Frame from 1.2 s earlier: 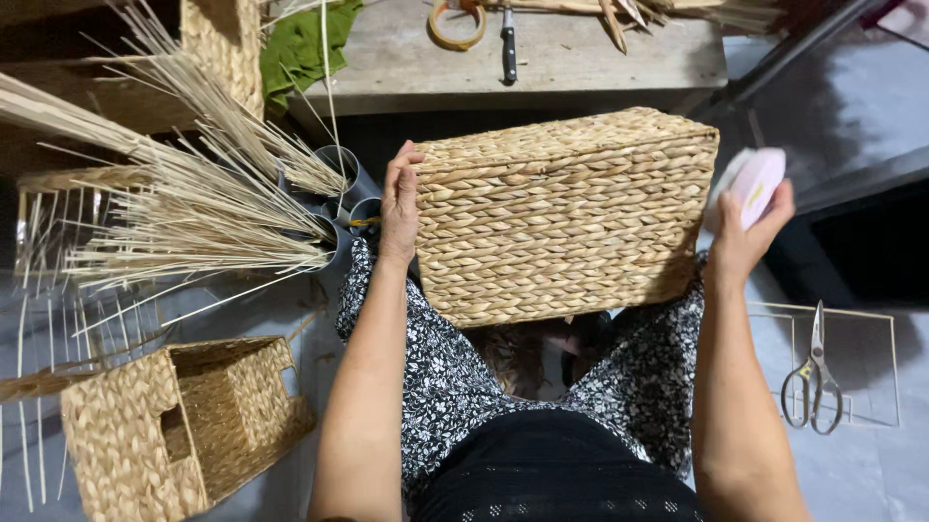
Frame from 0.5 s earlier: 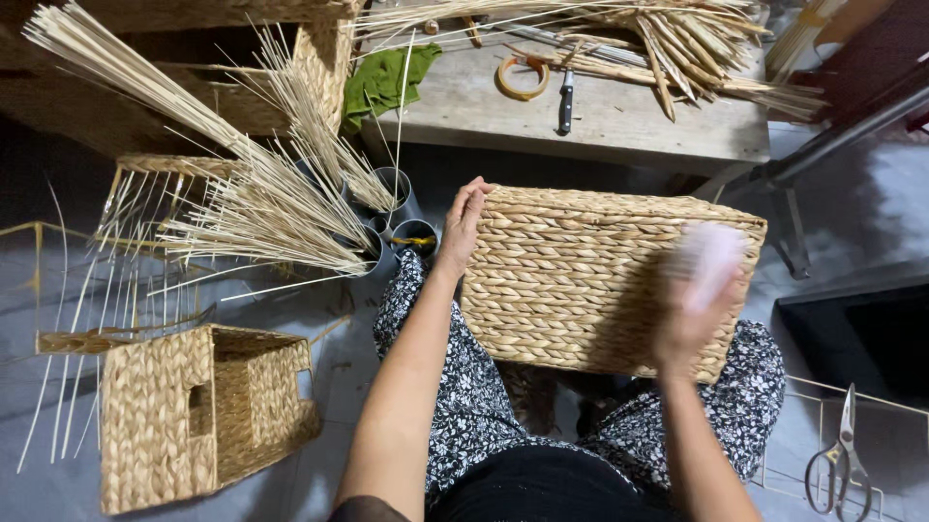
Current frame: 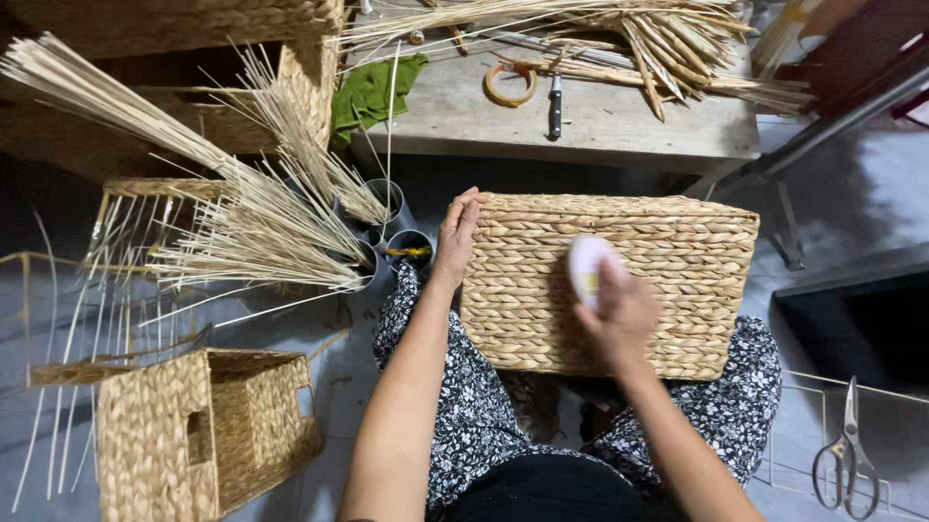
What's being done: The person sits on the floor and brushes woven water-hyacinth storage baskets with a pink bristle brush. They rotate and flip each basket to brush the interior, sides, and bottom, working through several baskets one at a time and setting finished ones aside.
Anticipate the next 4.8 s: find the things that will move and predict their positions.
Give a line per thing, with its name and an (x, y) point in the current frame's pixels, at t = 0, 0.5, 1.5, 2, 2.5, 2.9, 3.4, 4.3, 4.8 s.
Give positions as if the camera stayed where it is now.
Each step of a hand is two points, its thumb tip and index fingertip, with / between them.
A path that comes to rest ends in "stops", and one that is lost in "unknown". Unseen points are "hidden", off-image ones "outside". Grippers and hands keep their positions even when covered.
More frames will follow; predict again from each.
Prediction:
pink oval bristle brush: (591, 273) (595, 283) (535, 305) (656, 332) (525, 347) (692, 344) (526, 323) (547, 279) (638, 257)
right hand: (579, 304)/(610, 261) (573, 306)/(615, 267) (529, 334)/(550, 291) (637, 358)/(680, 326) (526, 378)/(536, 335) (665, 365)/(714, 338) (525, 357)/(539, 310) (550, 308)/(575, 264) (608, 276)/(662, 246)

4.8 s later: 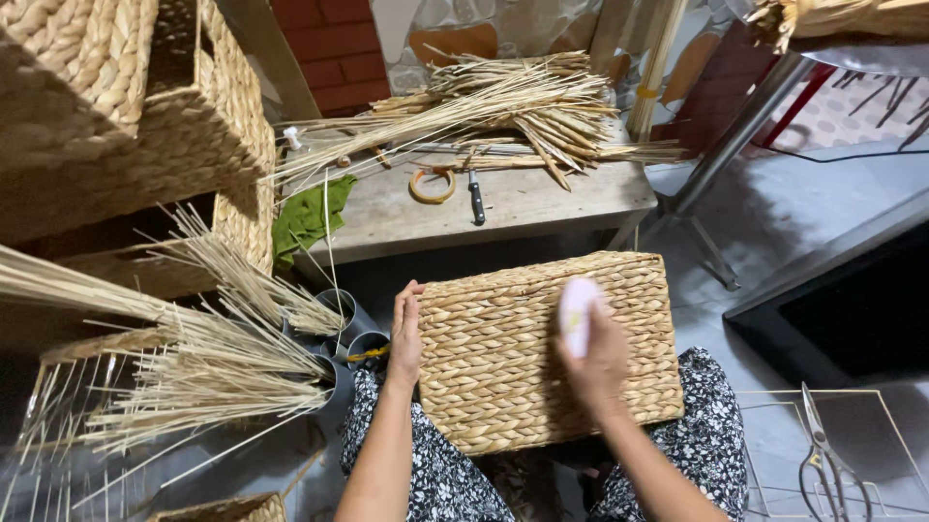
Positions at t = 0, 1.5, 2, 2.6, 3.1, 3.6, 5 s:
pink oval bristle brush: (579, 315) (590, 320) (505, 345) (665, 340) (433, 420) (655, 390) (518, 370)
right hand: (558, 338)/(595, 300) (578, 350)/(609, 310) (489, 377)/(517, 331) (633, 356)/(680, 325) (436, 459)/(432, 402) (630, 411)/(671, 377) (522, 410)/(530, 357)

